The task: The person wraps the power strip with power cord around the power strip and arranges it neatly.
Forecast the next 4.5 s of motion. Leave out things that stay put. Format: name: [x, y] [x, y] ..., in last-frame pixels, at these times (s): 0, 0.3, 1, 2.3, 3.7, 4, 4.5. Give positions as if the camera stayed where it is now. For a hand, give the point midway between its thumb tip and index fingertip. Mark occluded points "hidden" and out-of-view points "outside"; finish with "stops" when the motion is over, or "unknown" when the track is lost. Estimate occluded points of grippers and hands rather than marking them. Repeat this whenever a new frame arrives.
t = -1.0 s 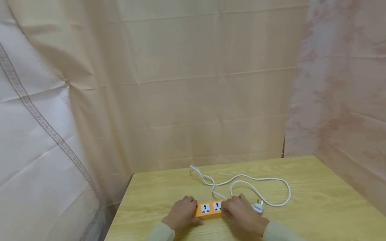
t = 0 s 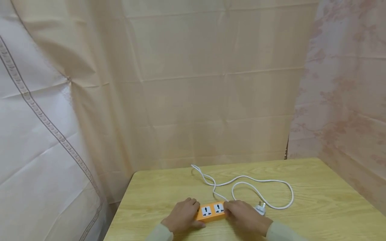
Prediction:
left hand: [203, 218] [201, 220] [201, 216] [204, 228] [208, 219] [208, 216] [204, 215]
right hand: [228, 216] [226, 216] [228, 202] [229, 195] unknown

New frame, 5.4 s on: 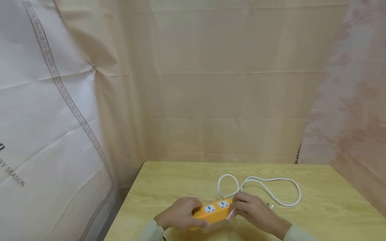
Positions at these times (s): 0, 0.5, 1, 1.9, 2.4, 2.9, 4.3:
orange power strip with white cord: [212, 214] [219, 228] [217, 215] [210, 193] [211, 196] [210, 199] [212, 213]
left hand: [206, 219] [212, 230] [212, 216] [208, 197] [208, 201] [207, 203] [207, 219]
right hand: [231, 214] [228, 209] [227, 206] [229, 206] [233, 206] [234, 205] [234, 211]

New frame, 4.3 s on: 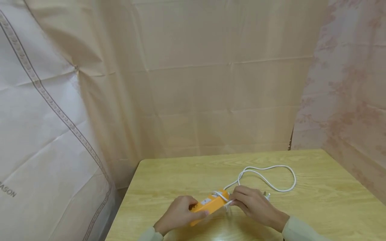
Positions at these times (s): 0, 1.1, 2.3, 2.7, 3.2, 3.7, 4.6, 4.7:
orange power strip with white cord: [209, 206] [208, 214] [215, 222] [215, 221] [214, 212] [214, 209] [212, 188] [212, 187]
left hand: [205, 213] [201, 223] [210, 227] [210, 225] [209, 218] [209, 213] [210, 191] [210, 190]
right hand: [230, 203] [231, 201] [224, 203] [224, 202] [222, 203] [225, 201] [224, 195] [225, 195]

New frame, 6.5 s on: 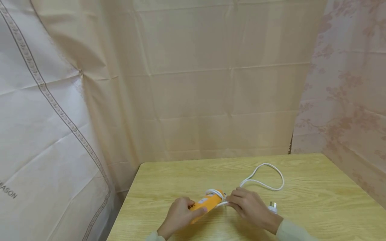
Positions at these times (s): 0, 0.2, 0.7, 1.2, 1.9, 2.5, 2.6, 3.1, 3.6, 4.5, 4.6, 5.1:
orange power strip with white cord: [205, 205] [207, 207] [210, 217] [213, 221] [214, 224] [217, 223] [217, 222] [218, 219] [215, 204] [208, 194] [208, 194] [201, 188]
left hand: [203, 211] [204, 213] [204, 223] [207, 225] [209, 226] [212, 226] [210, 227] [211, 224] [212, 209] [206, 197] [206, 197] [200, 192]

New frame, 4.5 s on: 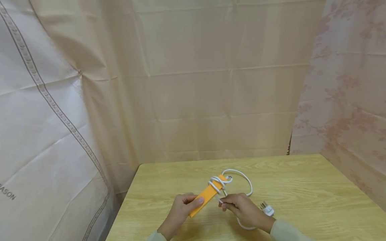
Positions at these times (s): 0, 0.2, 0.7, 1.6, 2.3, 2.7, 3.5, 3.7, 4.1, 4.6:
orange power strip with white cord: [207, 195] [207, 195] [200, 189] [203, 197] [206, 204] [207, 208] [206, 209] [206, 210] [205, 210] [210, 220]
left hand: [205, 198] [205, 198] [199, 193] [202, 202] [203, 211] [205, 214] [199, 218] [201, 219] [202, 216] [202, 226]
right hand: [221, 206] [221, 206] [223, 208] [224, 205] [224, 205] [225, 204] [225, 196] [225, 196] [224, 193] [221, 196]

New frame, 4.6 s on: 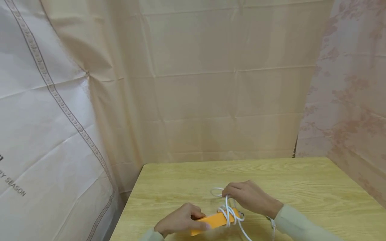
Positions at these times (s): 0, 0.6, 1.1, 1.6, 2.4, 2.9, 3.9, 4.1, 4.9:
orange power strip with white cord: [214, 221] [218, 223] [223, 220] [218, 208] [215, 198] [208, 191] [207, 193] [207, 192] [205, 190]
left hand: [205, 226] [209, 228] [216, 225] [214, 215] [212, 204] [205, 199] [204, 197] [205, 196] [203, 201]
right hand: [225, 197] [222, 203] [222, 212] unknown

